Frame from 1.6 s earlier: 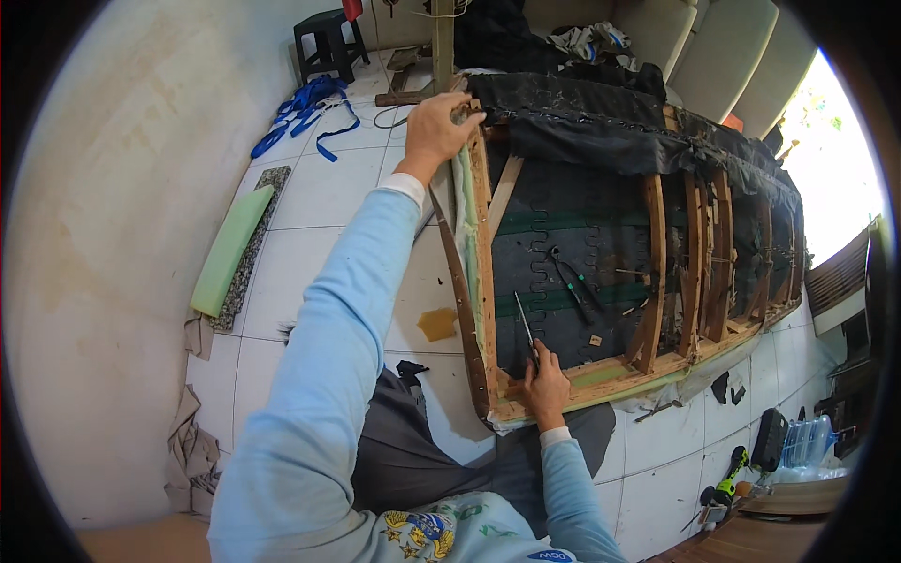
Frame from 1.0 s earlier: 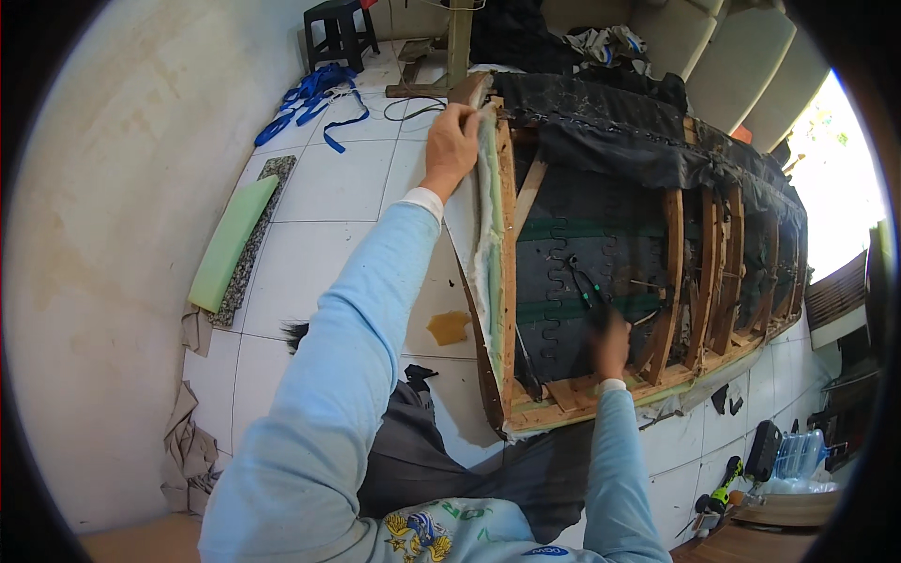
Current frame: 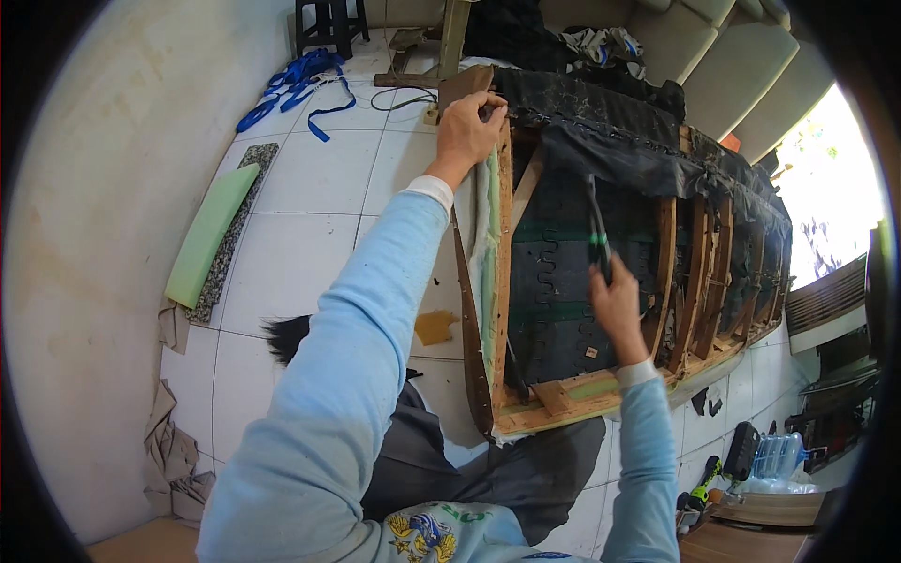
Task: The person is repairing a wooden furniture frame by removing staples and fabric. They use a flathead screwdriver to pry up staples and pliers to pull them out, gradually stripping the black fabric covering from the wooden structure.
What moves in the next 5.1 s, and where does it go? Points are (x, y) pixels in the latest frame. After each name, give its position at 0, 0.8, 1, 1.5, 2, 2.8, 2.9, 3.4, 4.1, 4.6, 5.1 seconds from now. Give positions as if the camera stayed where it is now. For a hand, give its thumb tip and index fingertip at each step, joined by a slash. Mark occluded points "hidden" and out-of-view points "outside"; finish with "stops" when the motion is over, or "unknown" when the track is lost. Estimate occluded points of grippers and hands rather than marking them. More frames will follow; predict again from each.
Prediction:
green-and-black pliers: (598, 236) (555, 91) (532, 88) (547, 104) (593, 162) (572, 309) (561, 334) (557, 357) (556, 353) (552, 349) (579, 285)
brown upholstery panel with white lining: (467, 260) (477, 261) (475, 268) (480, 269) (474, 255) (470, 248) (458, 244) (451, 231) (439, 230) (460, 259) (458, 263)
left hand: (506, 109)/(498, 102) (535, 121)/(502, 102) (532, 116)/(501, 102) (532, 122)/(502, 102) (511, 109)/(492, 105) (517, 88)/(502, 94) (483, 64)/(473, 82) (520, 124)/(505, 104) (428, 124)/(427, 109) (493, 178)/(497, 133) (491, 149)/(496, 113)
right hand: (592, 270)/(596, 249) (578, 87)/(583, 85) (565, 88)/(568, 81) (579, 100)/(579, 96) (595, 196)/(601, 169) (562, 330)/(560, 324) (551, 353)/(550, 346) (549, 376)/(558, 365) (548, 373)/(560, 361) (543, 371)/(554, 357) (576, 318)/(584, 294)

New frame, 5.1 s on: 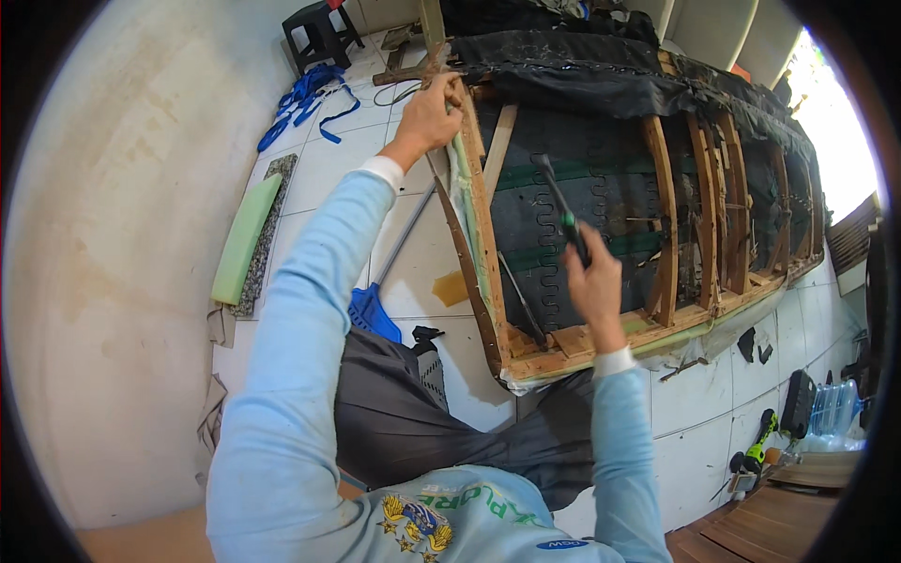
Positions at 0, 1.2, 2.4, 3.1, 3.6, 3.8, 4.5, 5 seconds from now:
green-and-black pliers: (566, 215) hidden (515, 146) (502, 119) (487, 89) (476, 89) (485, 113) (531, 194)
left hand: (459, 111)/(456, 79) (485, 114)/(474, 92) (468, 122)/(464, 94) (441, 121)/(425, 80) (439, 119)/(425, 82) (437, 116)/(422, 80) (439, 111)/(431, 86) (485, 134)/(442, 88)
right hand: (572, 250)/(575, 224) (476, 88)/(484, 79) (517, 183)/(530, 161) (502, 156)/(505, 116) (490, 127)/(490, 88) (491, 126)/(484, 88) (496, 142)/(500, 100) (525, 230)/(543, 190)

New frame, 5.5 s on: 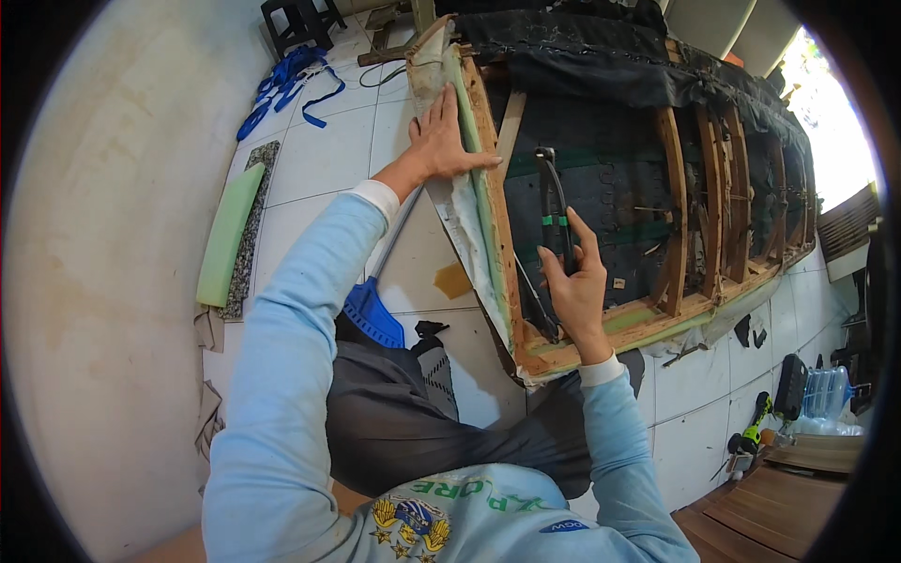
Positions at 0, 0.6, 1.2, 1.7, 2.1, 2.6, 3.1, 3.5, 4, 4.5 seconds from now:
green-and-black pliers: (555, 218) (573, 284) (541, 275) (539, 277) (547, 291) (531, 226) (534, 221) (534, 231) (571, 274) (574, 286)
brown upholstery panel with white lining: (458, 211) (464, 231) (464, 238) (463, 235) (462, 227) (461, 235) (462, 237) (462, 234) (459, 213) (444, 162)
left hand: (496, 164)/(443, 85) (493, 174)/(442, 103) (497, 175)/(447, 105) (491, 170)/(448, 101) (487, 172)/(443, 104) (471, 151)/(448, 101) (463, 142)/(454, 101) (488, 163)/(449, 101) (480, 115)/(421, 65) (497, 67)/(484, 43)
right hand: (544, 252)/(566, 213) (562, 311)/(581, 280) (538, 302)/(552, 269) (540, 301)/(555, 272) (552, 310)/(563, 284) (535, 256)/(541, 223) (535, 249)/(537, 216) (547, 254)/(556, 221) (572, 298)/(582, 284) (569, 313)/(583, 291)

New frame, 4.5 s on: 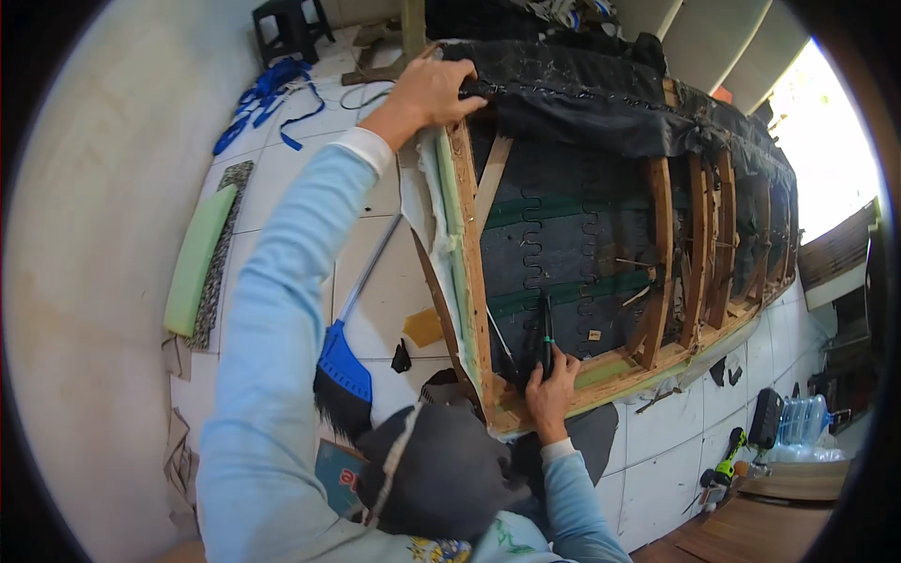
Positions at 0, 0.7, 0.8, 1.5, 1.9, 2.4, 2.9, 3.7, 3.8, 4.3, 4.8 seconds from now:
green-and-black pliers: (548, 338) (561, 362) (561, 360) (482, 119) (423, 76) (409, 50) (423, 45) (434, 57) (428, 58) (324, 155) (376, 75)
brown upholstery panel with white lining: (425, 232) (425, 232) (425, 232) (425, 232) (425, 232) (425, 232) (425, 232) (425, 232) (425, 232) (415, 187) (449, 131)
left hand: (483, 104)/(472, 75) (475, 132)/(469, 107) (474, 134)/(468, 108) (460, 139)/(444, 117) (434, 141)/(451, 133) (434, 116)/(433, 139) (424, 101)/(421, 125) (435, 106)/(429, 131) (431, 104)/(422, 128) (406, 119)/(403, 142) (410, 106)/(432, 125)
right hand: (541, 365)/(557, 343) (544, 393)/(555, 384) (544, 389)/(553, 380) (459, 130)/(466, 133) (397, 64)/(407, 72) (371, 29)/(390, 45) (389, 20)/(408, 34) (448, 50)/(435, 58) (433, 48)/(419, 56) (293, 136)/(291, 148) (356, 44)/(358, 77)

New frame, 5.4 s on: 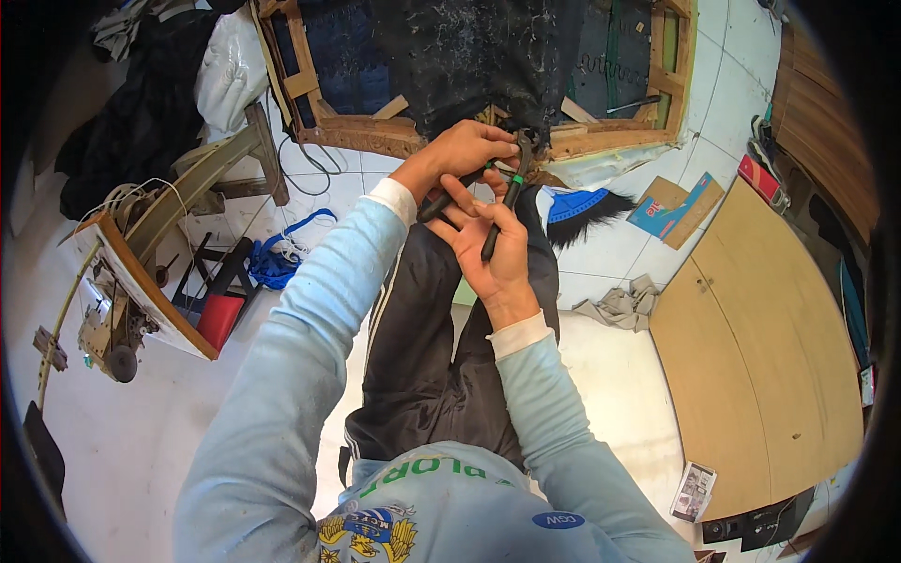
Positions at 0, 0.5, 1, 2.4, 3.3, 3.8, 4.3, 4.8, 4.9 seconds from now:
green-and-black pliers: (504, 173) (494, 161) (551, 210) (615, 100) (602, 32) (592, 31) stops
black fabric covering: (472, 56) (472, 56) (474, 47) outside outside outside outside outside outside
left hand: (514, 148)/(512, 147) (516, 137)/(514, 144) (503, 93)/(507, 111) (471, 34)/(487, 33) outside/(482, 4) outside outside outside outside
right hand: (481, 201)/(486, 170) (498, 158)/(479, 160) (541, 237)/(557, 240) (598, 112)/(607, 125) (579, 25)/(584, 45) (570, 31)/(575, 48) stops

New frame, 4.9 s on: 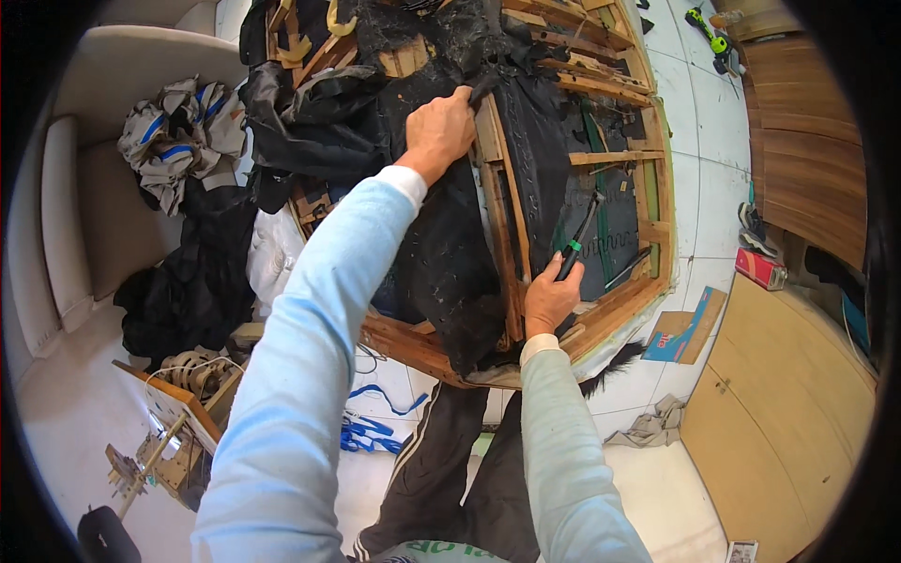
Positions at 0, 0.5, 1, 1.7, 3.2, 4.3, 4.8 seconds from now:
green-and-black pliers: (573, 245) (569, 245) (570, 245) (581, 235) (554, 63) (591, 140) (570, 74)
black fabric covering: (443, 214) (446, 208) (435, 209) (452, 220) (457, 236) stops
left hand: (465, 110)/(457, 93) (483, 88)/(487, 60) (496, 91)/(487, 87) (456, 140)/(414, 111) (463, 144)/(439, 134) (452, 145)/(429, 136) (453, 142)/(430, 134)
right hand: (557, 253)/(561, 265) (552, 253)/(556, 264) (554, 253)/(559, 264) (565, 248)/(571, 252) (602, 54)/(566, 29) (614, 168)/(603, 131) (617, 82)/(574, 44)

